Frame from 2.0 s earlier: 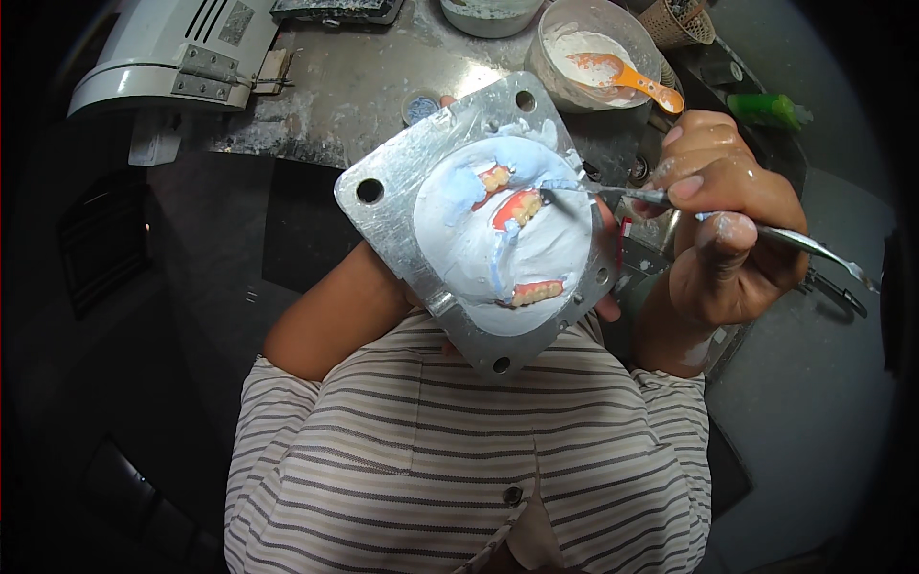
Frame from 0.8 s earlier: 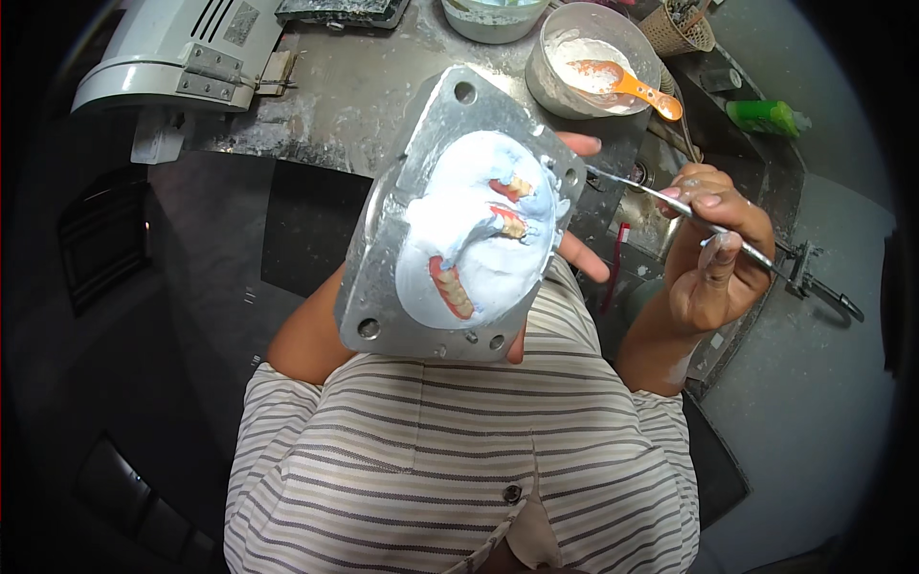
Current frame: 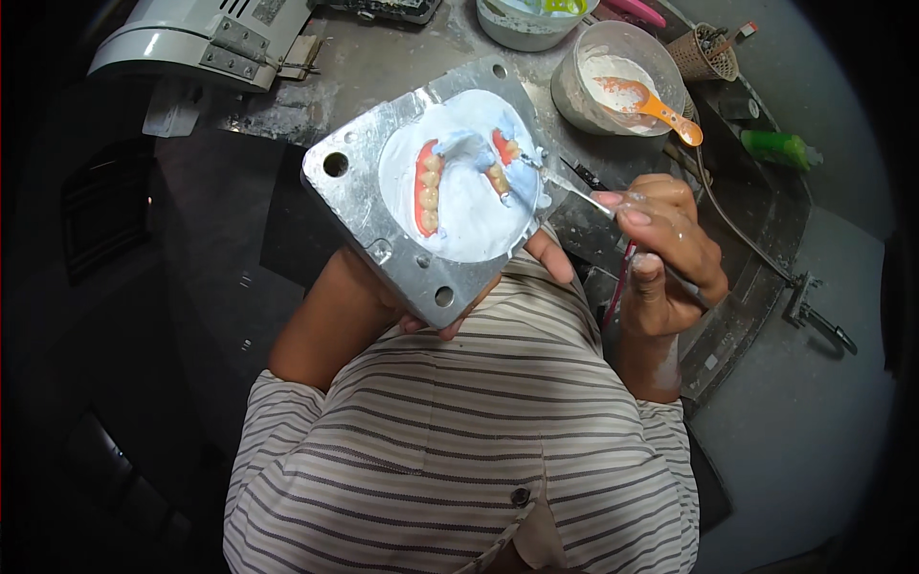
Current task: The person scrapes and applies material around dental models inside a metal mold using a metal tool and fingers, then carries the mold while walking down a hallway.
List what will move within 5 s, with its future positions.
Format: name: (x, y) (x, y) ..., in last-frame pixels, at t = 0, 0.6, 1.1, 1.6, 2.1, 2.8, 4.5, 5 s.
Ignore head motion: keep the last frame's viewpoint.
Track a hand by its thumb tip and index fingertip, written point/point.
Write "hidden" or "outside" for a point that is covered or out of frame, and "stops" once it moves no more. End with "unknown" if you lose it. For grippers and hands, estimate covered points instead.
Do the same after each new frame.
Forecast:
square metal denture mold with blue plaster: (438, 187) (447, 184) (449, 190) (470, 206) (474, 223) (477, 227) (455, 225) (457, 225)
double-ended metal dental spatula: (632, 227) (622, 244) (634, 261) (733, 303) (609, 289) (612, 288) (666, 322) (667, 316)
left hand: (462, 154)/(558, 248) (485, 144)/(561, 204) (491, 159)/(560, 202) (479, 167)/(539, 184) (476, 179)/(522, 220) (513, 217)/(513, 233) (456, 214)/(482, 191) (488, 225)/(534, 216)
right hand: (634, 267)/(620, 213) (608, 269)/(604, 225) (624, 292)/(618, 243) (753, 350)/(699, 263) (589, 281)/(564, 226) (582, 290)/(564, 237) (584, 385)/(615, 285) (588, 374)/(612, 279)

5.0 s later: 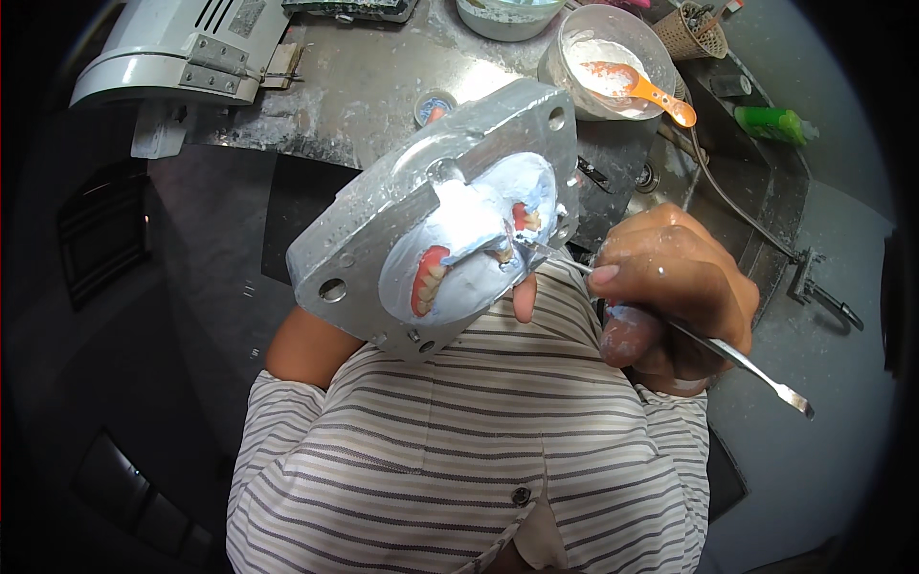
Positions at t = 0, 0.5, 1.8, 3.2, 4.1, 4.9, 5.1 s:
square metal denture mold with blue plaster: (448, 227) (448, 228) (450, 215) (430, 205) (432, 209) (423, 206) (418, 186)
double-ended metal dental spatula: (665, 314) (667, 307) (638, 253) (638, 293) (646, 293) (683, 245) (708, 229)
left hand: (479, 224)/(526, 211) (472, 226)/(523, 211) (518, 228)/(523, 224) (449, 179)/(489, 173) (459, 186)/(489, 181) (445, 165)/(521, 191) (426, 135)/(513, 159)
right hand: (585, 380)/(606, 278) (600, 383)/(613, 272) (556, 304)/(555, 224) (618, 331)/(606, 268) (601, 319)/(599, 266) (718, 287)/(669, 223) (747, 276)/(698, 208)

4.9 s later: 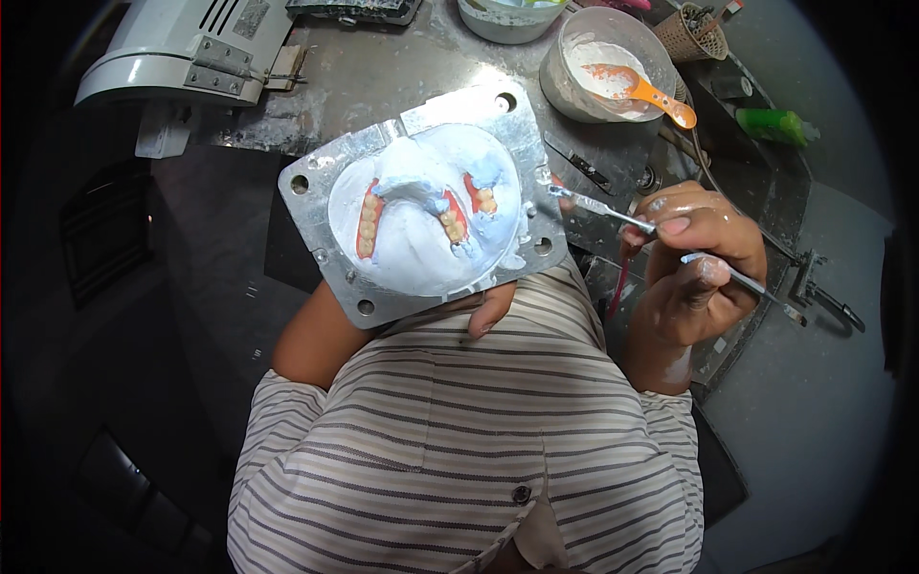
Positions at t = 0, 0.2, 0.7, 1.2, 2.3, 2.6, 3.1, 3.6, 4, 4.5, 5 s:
square metal denture mold with blue plaster: (424, 207) (419, 187) (433, 162) (494, 135) (502, 173) (508, 177) (522, 181) (529, 189) (519, 185) stops
double-ended metal dental spatula: (681, 244) (706, 229) (728, 228) (730, 331) (678, 285) (668, 279) (674, 285) (664, 271) (671, 264) (663, 245) (665, 246)
left hand: (445, 166)/(521, 192) (427, 137)/(514, 160) (293, 142)/(488, 95) (491, 208)/(484, 73) (574, 249)/(449, 51) (577, 259)/(456, 58) (584, 289)/(466, 48) (569, 323)/(495, 63) (556, 318)/(522, 99) (567, 308)/(478, 77) (531, 347)/(502, 110)
right hand: (716, 286)/(667, 223) (745, 275)/(696, 208) (773, 261)/(736, 207) (736, 318)/(727, 320) (640, 304)/(652, 256) (640, 310)/(645, 262) (659, 321)/(654, 269) (646, 286)/(640, 250) (654, 290)/(647, 242) (638, 246)/(635, 219) (651, 254)/(639, 222)

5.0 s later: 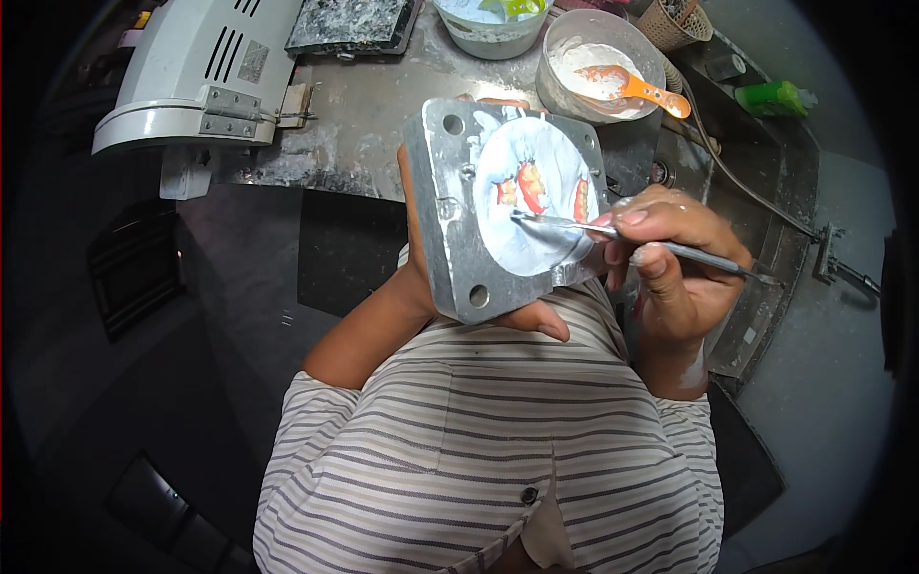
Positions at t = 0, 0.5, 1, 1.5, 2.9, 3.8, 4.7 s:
square metal denture mold with blue plaster: (517, 202) (503, 214) (499, 232) (500, 254) (479, 273) (479, 280) (474, 283)
double-ended metal dental spatula: (653, 243) (734, 218) (714, 234) (688, 245) (673, 222) (668, 221) (667, 229)
left hand: (541, 353)/(492, 132) (393, 299)/(516, 155) (338, 173)/(509, 137) (354, 148)/(522, 168) (415, 129)/(533, 144) (414, 131)/(534, 143) (399, 131)/(524, 135)
right hand: (638, 252)/(626, 222) (759, 245)/(722, 182) (720, 246)/(699, 209) (661, 255)/(655, 224) (684, 234)/(658, 212) (682, 234)/(651, 216) (694, 247)/(651, 219)

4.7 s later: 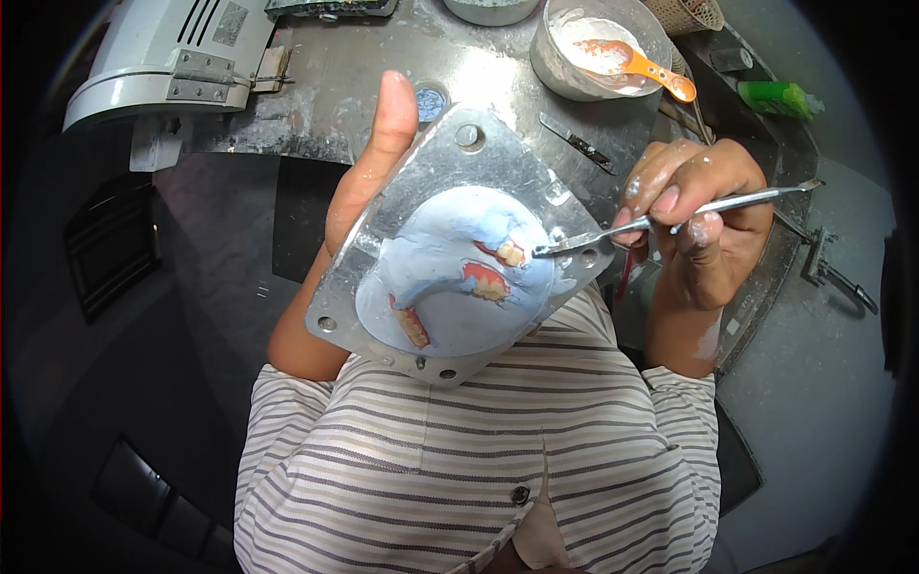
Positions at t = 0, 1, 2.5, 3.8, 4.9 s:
square metal denture mold with blue plaster: (454, 258) (444, 260) (458, 174) (454, 181) (461, 201)
double-ended metal dental spatula: (682, 212) (683, 233) (672, 295) (666, 277) (662, 246)
left hand: (377, 87)/(519, 96) (376, 95)/(510, 112) (557, 252)/(370, 84) (560, 271)/(374, 76) (566, 308)/(350, 99)
right hand: (714, 237)/(662, 200) (697, 253)/(661, 227) (659, 359)/(649, 274) (658, 333)/(634, 260) (679, 274)/(657, 224)

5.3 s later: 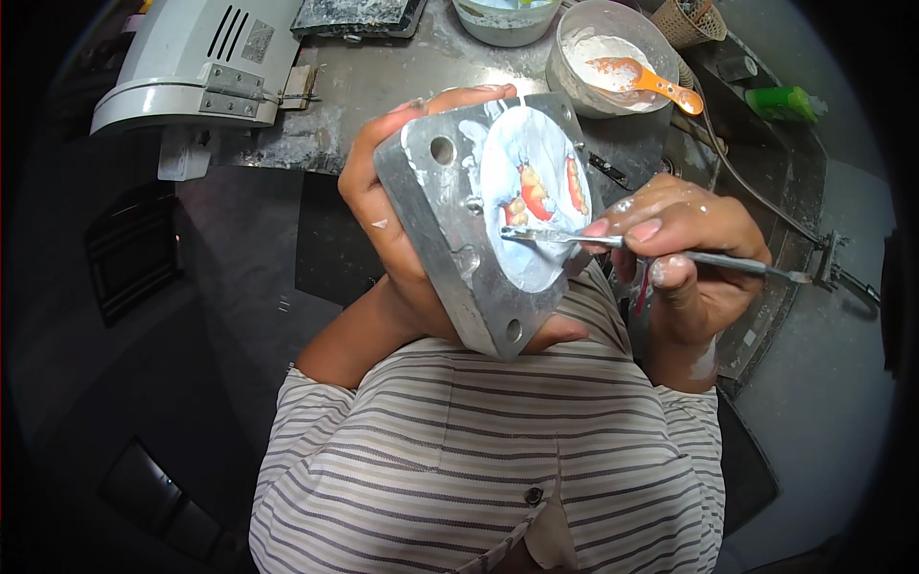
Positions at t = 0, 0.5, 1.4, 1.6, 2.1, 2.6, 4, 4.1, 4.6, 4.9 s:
square metal denture mold with blue plaster: (497, 212) (478, 198) (488, 243) (488, 246) (486, 234) (483, 235) (333, 216) (358, 204) (411, 197) (409, 195)
double-ended metal dental spatula: (662, 250) (738, 234) (696, 256) (684, 274) (640, 315) (636, 311) (536, 113) (508, 97) (491, 100) (500, 98)
left hand: (580, 335)/(393, 99) (361, 325)/(468, 95) (298, 211)/(508, 134) (275, 211)/(499, 131) (292, 198)/(503, 125) (286, 191)/(478, 130) (233, 211)/(336, 138) (268, 191)/(359, 136) (334, 160)/(417, 137) (334, 156)/(418, 135)
right hand: (678, 288)/(653, 234) (771, 266)/(737, 217) (680, 272)/(661, 235) (633, 280)/(639, 234) (580, 297)/(598, 257) (577, 294)/(594, 257) (509, 115)/(512, 119) (479, 105)/(485, 109) (463, 106)/(466, 112) (467, 104)/(467, 111)

